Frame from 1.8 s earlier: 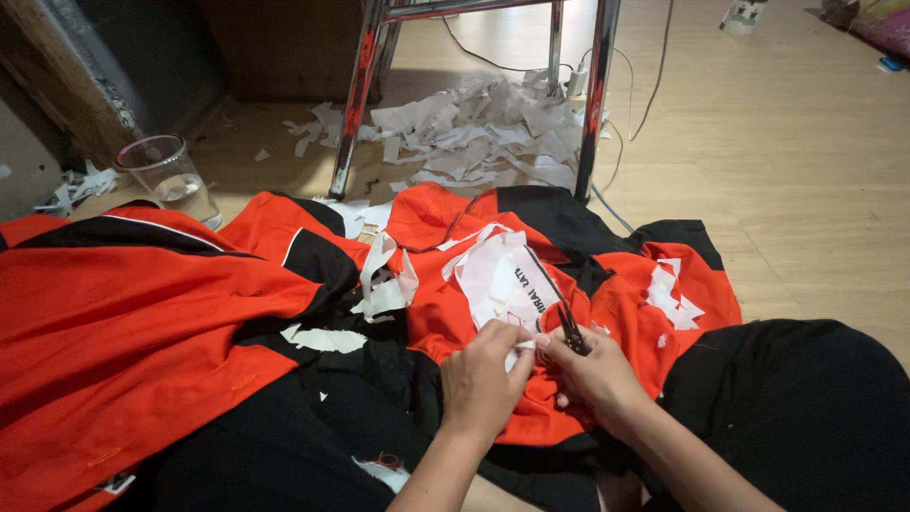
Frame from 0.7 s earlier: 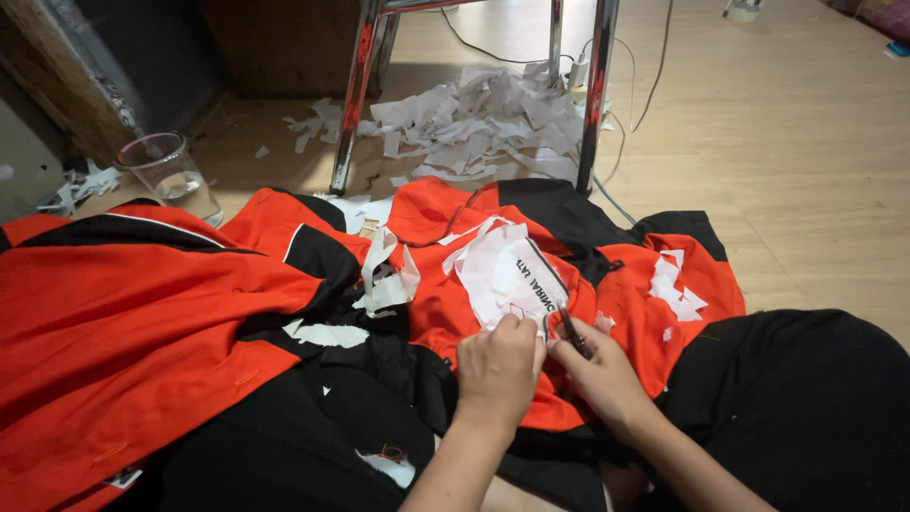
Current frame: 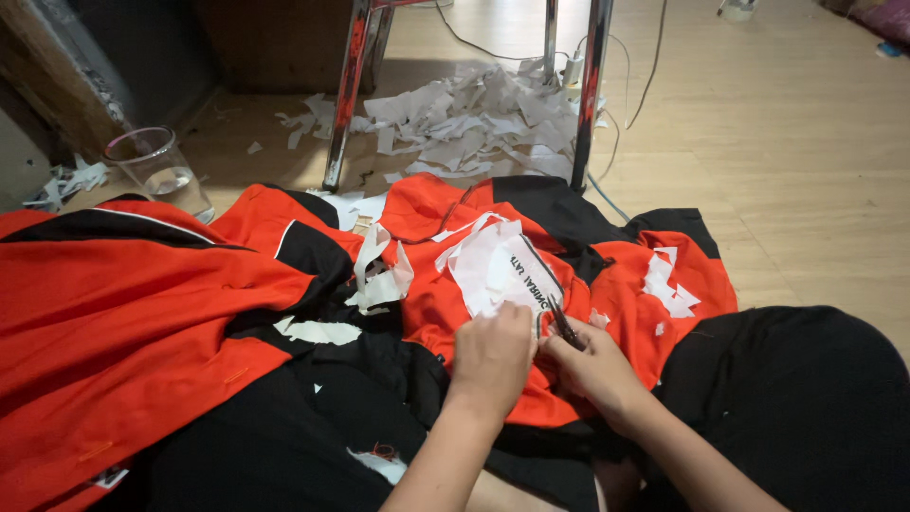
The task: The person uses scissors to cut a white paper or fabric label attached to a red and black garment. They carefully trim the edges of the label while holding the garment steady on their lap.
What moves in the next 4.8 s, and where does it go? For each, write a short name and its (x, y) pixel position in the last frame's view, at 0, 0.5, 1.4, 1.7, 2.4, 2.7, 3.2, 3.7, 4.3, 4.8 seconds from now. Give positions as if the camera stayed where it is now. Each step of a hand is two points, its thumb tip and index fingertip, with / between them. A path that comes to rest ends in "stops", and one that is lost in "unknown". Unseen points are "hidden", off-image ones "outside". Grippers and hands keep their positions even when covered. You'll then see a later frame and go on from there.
black thread snips: (564, 327) (574, 330) (604, 302) (580, 287) (599, 317) (603, 320) (602, 318) (647, 319) (618, 320) (610, 328)
red and black garment with white embroidery backing: (530, 287) (531, 288) (521, 297) (508, 294) (506, 288) stops
left hand: (534, 335)/(521, 328) (524, 332)/(515, 330) (519, 281)/(530, 278) (526, 297)/(516, 277) (558, 312)/(547, 277) (562, 321)/(550, 278) (564, 328)/(561, 283) (562, 324)/(556, 281) (553, 303)/(561, 294) (541, 300)/(551, 308)
right hand: (542, 341)/(546, 353) (531, 331)/(541, 327) (573, 303)/(571, 292) (564, 279)/(552, 298) (583, 322)/(582, 285) (587, 322)/(587, 285) (600, 322)/(592, 292) (617, 305)/(627, 286) (582, 319)/(579, 314) (578, 320)/(575, 315)

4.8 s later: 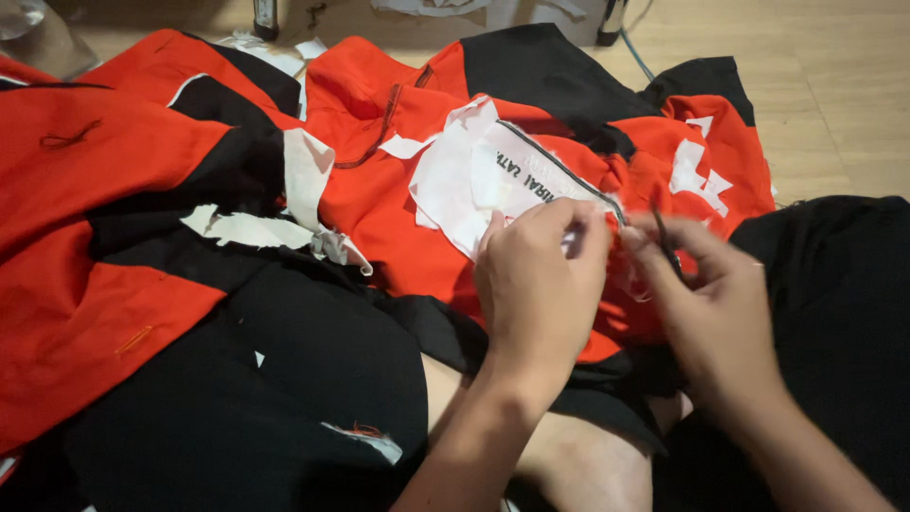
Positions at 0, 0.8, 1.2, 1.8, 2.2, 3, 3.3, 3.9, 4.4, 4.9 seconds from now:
black thread snips: (668, 249) (703, 293) (691, 308) (743, 266) (694, 259) (690, 264) (689, 187) (610, 234) (598, 252) (599, 274)
red and black garment with white embroidery backing: (533, 195) (534, 209) (535, 209) (538, 210) (538, 210) (540, 208) (534, 209) (533, 213) stops
left hand: (592, 218)/(600, 226) (636, 270)/(623, 285) (636, 266)/(624, 303) (636, 287)/(627, 307) (649, 295)/(627, 269) (602, 249)/(602, 271) (575, 259)/(600, 277) (570, 277)/(579, 281) (569, 287)/(574, 279) (578, 281)/(583, 285)
right hand: (629, 238)/(621, 229) (664, 303)/(673, 266) (659, 297)/(660, 261) (707, 258)/(713, 230) (651, 266)/(663, 293) (648, 265)/(643, 282) (639, 211)/(636, 178) (627, 241)/(579, 229) (612, 240)/(582, 261) (603, 268)/(599, 292)

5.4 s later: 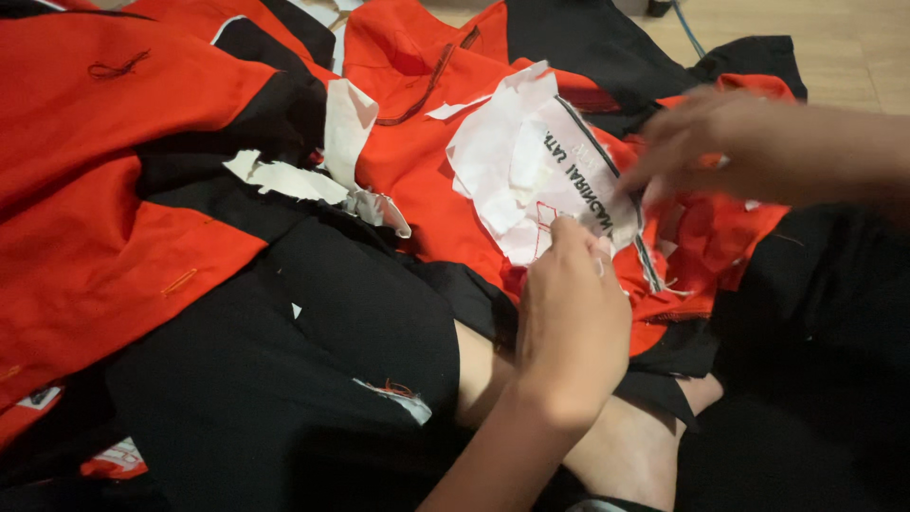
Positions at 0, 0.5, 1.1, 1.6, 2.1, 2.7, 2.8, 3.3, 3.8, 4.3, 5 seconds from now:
black thread snips: (668, 178) (635, 216) (631, 195) (669, 169) (714, 141) (711, 194) (724, 195) (714, 240) (682, 250) (661, 245) (650, 246)
red and black garment with white embroidery backing: (569, 185) (567, 187) (566, 181) (577, 149) (587, 141) (582, 152) (586, 152) (587, 160) (578, 161) stops
left hand: (598, 251)/(597, 261) (603, 263)/(601, 262) (589, 257)/(591, 238) (579, 160)/(565, 186) (638, 228)/(614, 184) (646, 216)/(659, 176) (662, 222)/(658, 189) (668, 216)/(654, 175) (648, 259)/(629, 196) (632, 257)/(622, 203) (631, 260)/(621, 210)
right hand: (668, 191)/(618, 202) (596, 230)/(583, 230) (599, 218)/(648, 240) (668, 188)/(651, 184) (674, 124)/(658, 153) (672, 198)/(667, 200) (677, 198)/(695, 220) (693, 260)/(713, 212) (660, 274)/(681, 238) (642, 268)/(671, 283) (640, 264)/(653, 265)

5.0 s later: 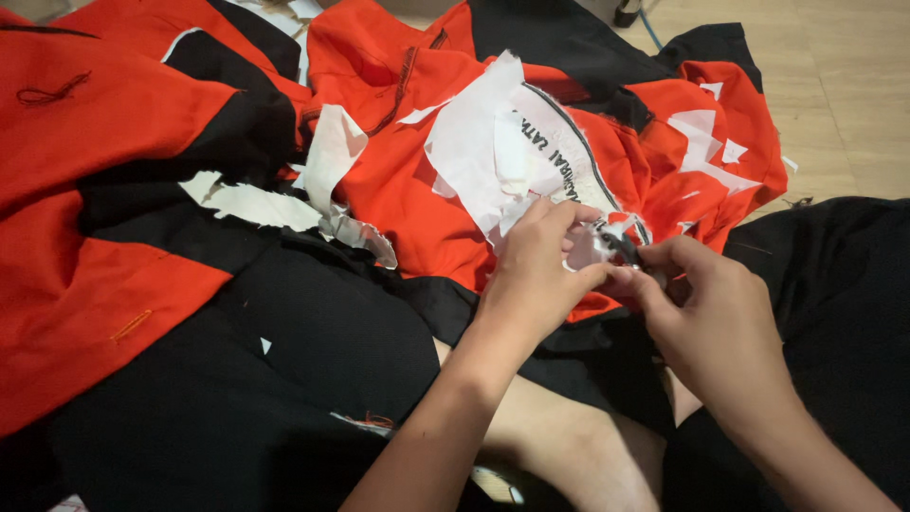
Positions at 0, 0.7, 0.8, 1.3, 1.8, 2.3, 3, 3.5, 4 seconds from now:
black thread snips: (630, 256) (675, 208) (653, 190) (666, 199) (679, 209) (671, 212) (710, 196) (628, 253) (612, 280)
red and black garment with white embroidery backing: (552, 176) (547, 171) (547, 159) (565, 133) (558, 142) (560, 136) (563, 134) (564, 141) (562, 144)
left hand: (611, 270)/(600, 221) (602, 243)/(542, 197) (616, 264)/(524, 188) (528, 213)/(546, 200) (572, 207)/(496, 206) (575, 188)/(572, 182) (575, 197)/(562, 169) (567, 235)/(564, 218) (559, 205)/(567, 187)
right hand: (621, 274)/(633, 274) (625, 198)/(635, 218) (611, 194)/(607, 201) (612, 190)/(627, 208) (624, 201)/(625, 209) (617, 205)/(643, 218) (679, 182)/(676, 212) (564, 264)/(562, 238) (570, 281)/(559, 283)

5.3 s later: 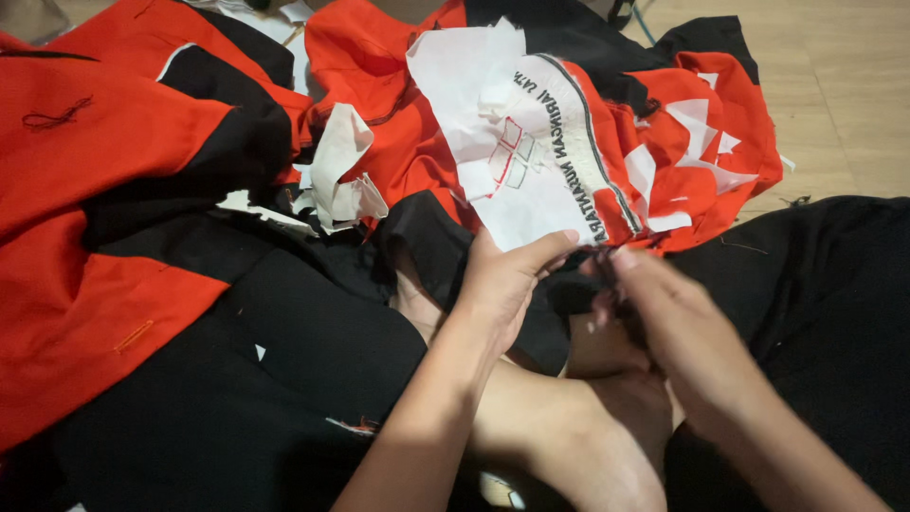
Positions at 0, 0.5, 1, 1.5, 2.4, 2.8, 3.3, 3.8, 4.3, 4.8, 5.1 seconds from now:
black thread snips: (620, 292) (606, 298) (613, 291) (601, 288) (605, 287) (637, 281) (677, 278) (613, 293) (592, 297) (605, 279) (608, 273)
left hand: (573, 236)/(547, 190) (563, 232)/(547, 197) (563, 235)/(547, 207) (565, 244)/(553, 225) (565, 244)/(549, 206) (564, 239)/(551, 222) (553, 223)/(539, 194) (555, 227)/(547, 210) (560, 221)/(551, 215) (565, 223)/(555, 213) (569, 224)/(556, 206)
right hand: (622, 255)/(582, 273) (602, 256)/(568, 267) (609, 245)/(573, 260) (596, 248)/(567, 266) (592, 237)/(578, 263) (629, 232)/(616, 268) (625, 252)/(633, 273) (627, 228)/(569, 252) (583, 243)/(563, 261) (600, 227)/(582, 257) (600, 221)/(581, 251)

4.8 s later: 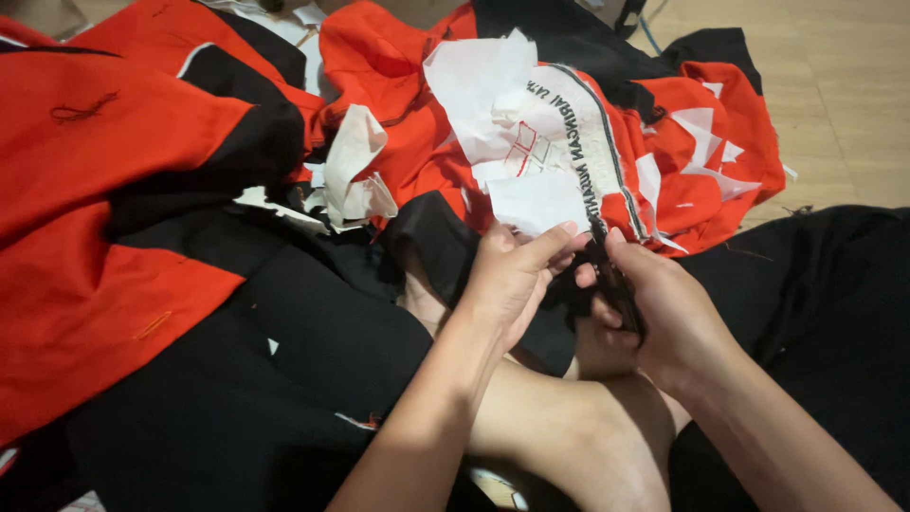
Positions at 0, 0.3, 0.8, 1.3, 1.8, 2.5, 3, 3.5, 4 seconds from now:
black thread snips: (611, 282) (615, 276) (612, 273) (651, 282) (658, 247) (611, 282) (609, 291) (617, 282) (617, 280)
left hand: (573, 225)/(563, 216) (577, 227)/(564, 209) (581, 226)/(567, 207) (574, 229)/(563, 216) (593, 226)/(518, 217) (577, 208)/(560, 184) (558, 202)/(547, 178) (569, 195)/(562, 172) (572, 208)/(567, 187)
right hand: (608, 230)/(589, 259) (608, 224)/(589, 254) (606, 222)/(595, 246) (654, 244)/(634, 264) (613, 218)/(627, 245) (610, 243)/(600, 268) (602, 239)/(596, 266) (613, 221)/(592, 271) (604, 215)/(600, 243)

